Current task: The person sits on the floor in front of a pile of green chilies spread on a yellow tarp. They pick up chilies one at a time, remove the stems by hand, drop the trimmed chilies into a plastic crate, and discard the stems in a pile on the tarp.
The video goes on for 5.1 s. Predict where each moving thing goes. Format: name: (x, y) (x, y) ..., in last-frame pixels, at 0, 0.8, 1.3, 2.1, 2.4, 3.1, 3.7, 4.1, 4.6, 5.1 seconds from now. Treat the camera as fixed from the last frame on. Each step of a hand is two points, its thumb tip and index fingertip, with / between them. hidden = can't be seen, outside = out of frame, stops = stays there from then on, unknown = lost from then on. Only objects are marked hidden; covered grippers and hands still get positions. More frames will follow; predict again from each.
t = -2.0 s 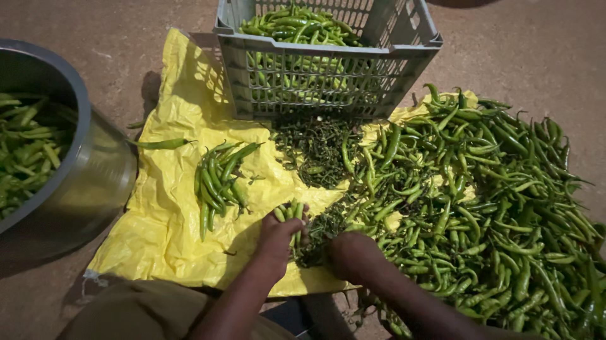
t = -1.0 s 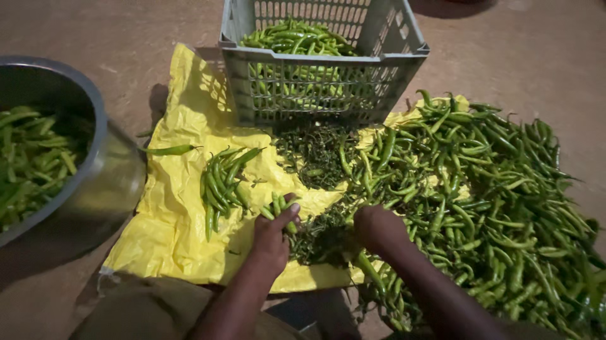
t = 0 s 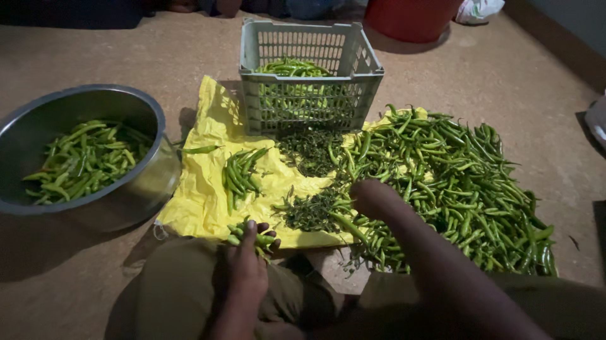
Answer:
bunch of green chilies: (250, 237) (169, 253) (105, 242) hidden hidden hidden hidden hidden hidden hidden
long thick green chili: (347, 225) (347, 225) (347, 225) (347, 225) (347, 225) (335, 213) (326, 203) (330, 206) stops
left hand: (251, 224)/(256, 226) (150, 239)/(164, 233) (64, 233)/(87, 227) (252, 164)/(237, 144) (317, 204)/(311, 196) (315, 216)/(314, 207) (314, 210)/(314, 200) (336, 213)/(327, 210) (330, 218)/(322, 215) (332, 219)/(327, 216)
right hand: (356, 204)/(353, 197) (370, 169)/(360, 165) (382, 140)/(375, 139) (371, 189)/(365, 184) (344, 208)/(340, 201) (342, 231)/(357, 231) (353, 202)/(348, 207) (348, 203)/(347, 211) (342, 205)/(347, 208) (340, 210)/(340, 212)

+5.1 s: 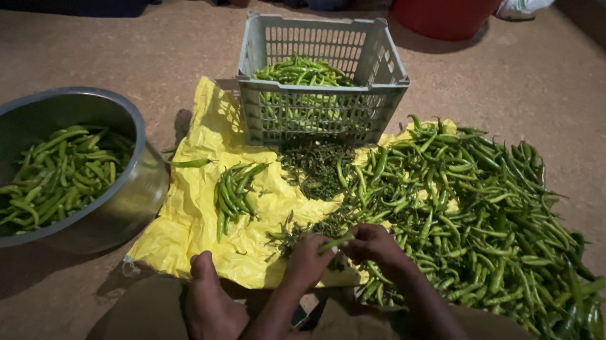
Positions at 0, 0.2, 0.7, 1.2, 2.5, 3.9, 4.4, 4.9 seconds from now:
left hand: (335, 250)/(330, 244) (338, 252)/(331, 248) (334, 247)/(324, 242) (331, 248)/(320, 249) (335, 248)/(336, 240) (226, 273)/(214, 262) (201, 263)/(183, 253) (196, 260)/(174, 253)

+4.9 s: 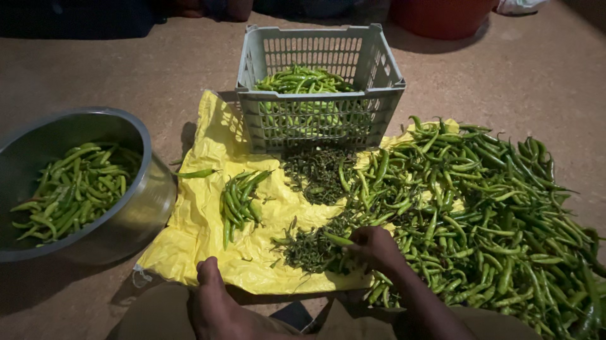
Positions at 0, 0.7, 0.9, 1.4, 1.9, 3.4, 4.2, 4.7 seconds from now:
small bunch of green chilies: hidden hidden hidden hidden hidden hidden (320, 236) (284, 227)
left hand: (197, 266)/(177, 260) (201, 264)/(175, 261) (203, 261)/(175, 260) (205, 255)/(174, 257) (329, 254)/(325, 226) (325, 253)/(317, 256) (311, 238)/(317, 238) (276, 220)/(282, 213)
right hand: (345, 250)/(351, 248) (345, 250)/(349, 248) (344, 250)/(350, 247) (346, 251)/(351, 246) (343, 256)/(346, 248) (331, 267)/(336, 253) (342, 232)/(340, 235) (365, 215)/(355, 222)

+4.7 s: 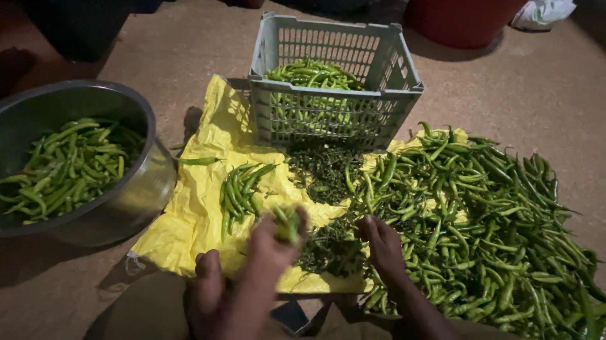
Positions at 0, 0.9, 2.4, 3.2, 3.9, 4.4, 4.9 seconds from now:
left hand: (278, 215)/(284, 209) (267, 205)/(270, 202) (328, 251)/(325, 237) (338, 263)/(336, 246) (329, 266)/(319, 243) (216, 299)/(207, 290) (234, 306)/(218, 297)
right hand: (369, 218)/(357, 224) (362, 222)/(365, 227) (357, 241)/(357, 243) (356, 253)/(361, 248) (353, 244)/(359, 249) (364, 250)/(370, 248) (368, 244)/(375, 239)

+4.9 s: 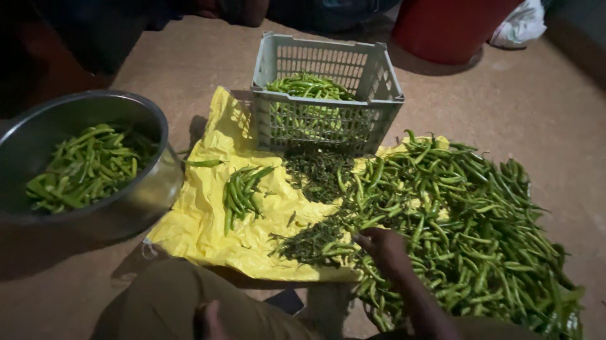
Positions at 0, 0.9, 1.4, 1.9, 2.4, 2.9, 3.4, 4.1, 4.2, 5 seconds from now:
light green chili: hidden (313, 245) (310, 243) (326, 248) (315, 246) (322, 252) (327, 255) (328, 258) (329, 259) (315, 241)
left hand: (236, 291)/(222, 283) (324, 256)/(319, 260) (322, 248)/(320, 256) (340, 257)/(337, 261) (334, 251)/(331, 247) (333, 260)/(322, 253) (331, 264)/(324, 262) (327, 268)/(324, 265) (326, 267)/(323, 265) (316, 248)/(310, 236)
right hand: (359, 239)/(365, 235) (357, 238)/(356, 232) (339, 260)/(348, 256) (338, 258)/(338, 255) (339, 251)/(337, 254) (332, 258)/(331, 260) (332, 264)/(334, 262) (331, 266)/(335, 262) (332, 264)/(339, 260) (335, 260)/(338, 237)

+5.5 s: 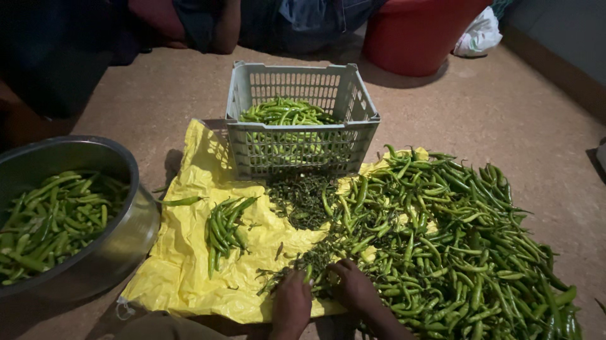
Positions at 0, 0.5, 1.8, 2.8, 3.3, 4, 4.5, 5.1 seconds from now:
left hand: (306, 282)/(304, 273) (310, 283)/(303, 270) (312, 282)/(304, 281) (313, 271)/(318, 278) (316, 282)/(306, 278) (300, 272)/(301, 271) (309, 278)/(308, 273) (317, 288)/(310, 289)
right hand: (327, 289)/(327, 269) (328, 290)/(326, 274) (325, 288)/(332, 284) (333, 288)/(336, 287) (341, 288)/(342, 275) (315, 292)/(318, 282) (318, 291)/(326, 280) (320, 279)/(320, 282)

